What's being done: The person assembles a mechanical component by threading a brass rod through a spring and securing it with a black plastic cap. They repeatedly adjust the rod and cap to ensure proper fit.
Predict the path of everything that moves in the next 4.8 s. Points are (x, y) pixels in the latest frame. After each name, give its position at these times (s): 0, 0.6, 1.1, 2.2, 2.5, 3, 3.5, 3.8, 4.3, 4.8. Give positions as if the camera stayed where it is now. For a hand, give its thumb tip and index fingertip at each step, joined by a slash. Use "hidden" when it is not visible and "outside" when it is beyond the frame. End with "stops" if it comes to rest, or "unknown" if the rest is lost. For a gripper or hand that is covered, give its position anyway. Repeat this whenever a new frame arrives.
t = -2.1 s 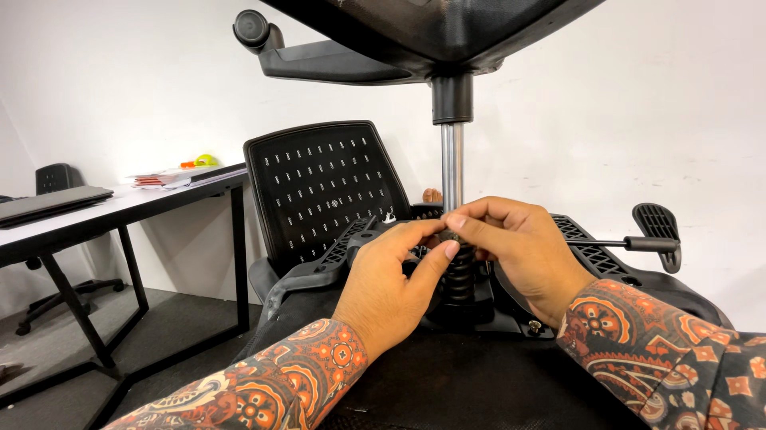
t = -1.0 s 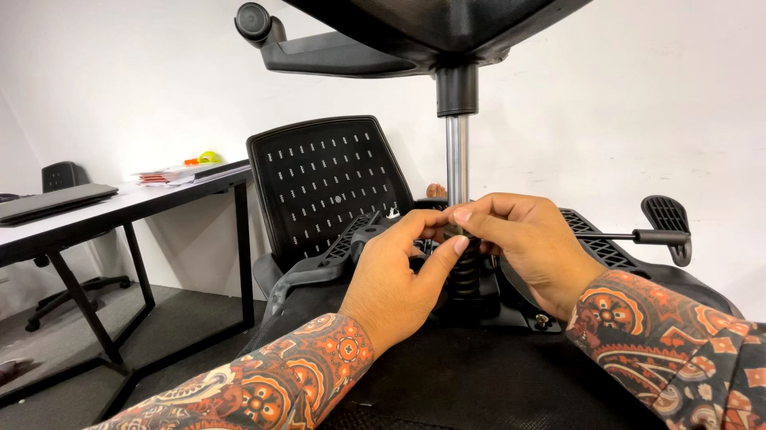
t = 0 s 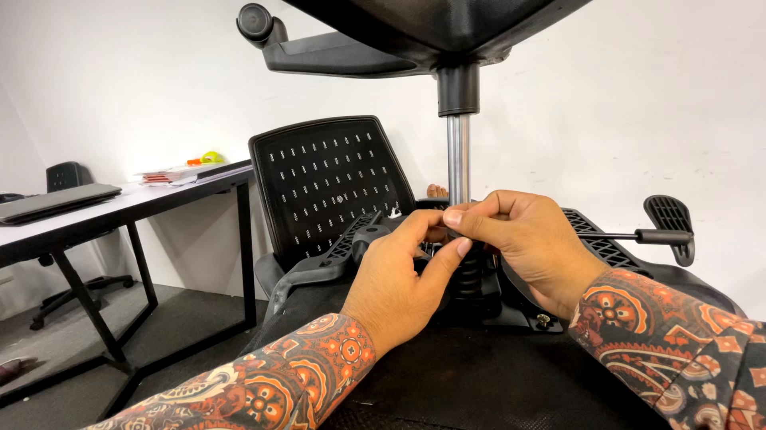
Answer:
left hand: (464, 244)/(457, 221) (463, 247)/(456, 224) (466, 248)/(456, 224) (457, 247)/(447, 231) (456, 250)/(444, 232) (456, 268)/(439, 221) (462, 273)/(439, 218) (458, 276)/(434, 220) (460, 276)/(435, 220) (457, 275)/(443, 216)
right hand: (453, 213)/(456, 226) (462, 215)/(462, 227) (473, 213)/(457, 224) (468, 214)/(452, 226) (455, 220)/(448, 231) (451, 217)/(447, 230) (458, 217)/(448, 228) (453, 217)/(448, 231) (447, 217)/(445, 233) (447, 220)/(449, 236)

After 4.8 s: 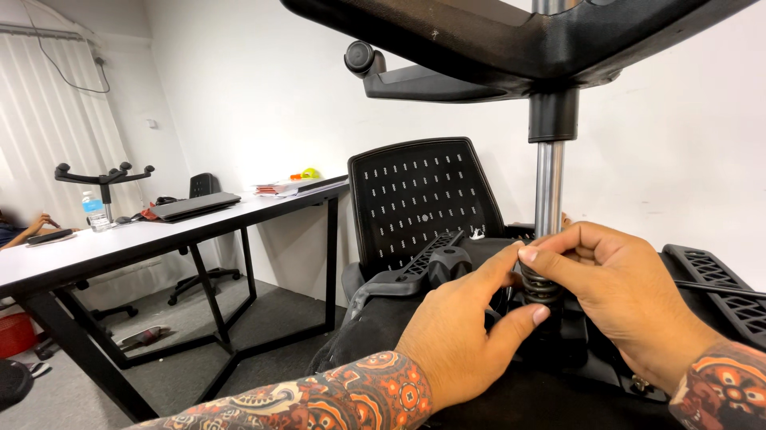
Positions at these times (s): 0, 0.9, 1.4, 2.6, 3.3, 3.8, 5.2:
black plastic cap: hidden hidden hidden hidden hidden (494, 253) (579, 210)
round metal washer: (535, 266) (531, 267) (532, 267) (557, 264) (555, 266) (556, 262) (558, 254)
left hand: (542, 311)/(529, 244) (514, 295)/(514, 255) (523, 293)/(525, 249) (534, 328)/(523, 271) (536, 321)/(532, 260) (536, 250)/(485, 214) (547, 262)/(553, 255)
right hand: (532, 246)/(533, 263) (535, 250)/(527, 260) (532, 253)/(534, 265) (536, 277)/(541, 266) (553, 263)/(539, 256) (559, 260)/(541, 254) (579, 218)/(554, 207)

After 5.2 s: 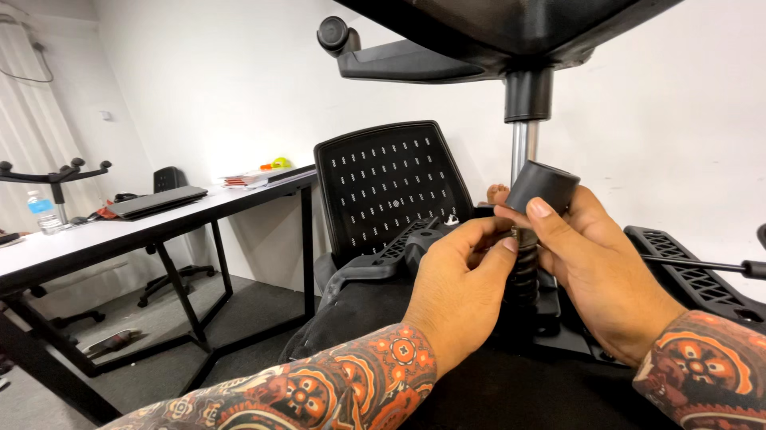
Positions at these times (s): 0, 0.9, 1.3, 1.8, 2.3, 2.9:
black plastic cap: (541, 191) (540, 208) (535, 219) (531, 254) (535, 262) (536, 255)
left hand: (513, 243)/(519, 237) (540, 248)/(535, 246) (539, 260)/(531, 244) (524, 285)/(516, 216) (546, 237)/(527, 245) (537, 227)/(515, 247)
right hand: (541, 199)/(519, 189) (535, 224)/(525, 214) (534, 240)/(520, 224) (534, 280)/(537, 266) (522, 288)/(542, 280) (508, 278)/(526, 249)

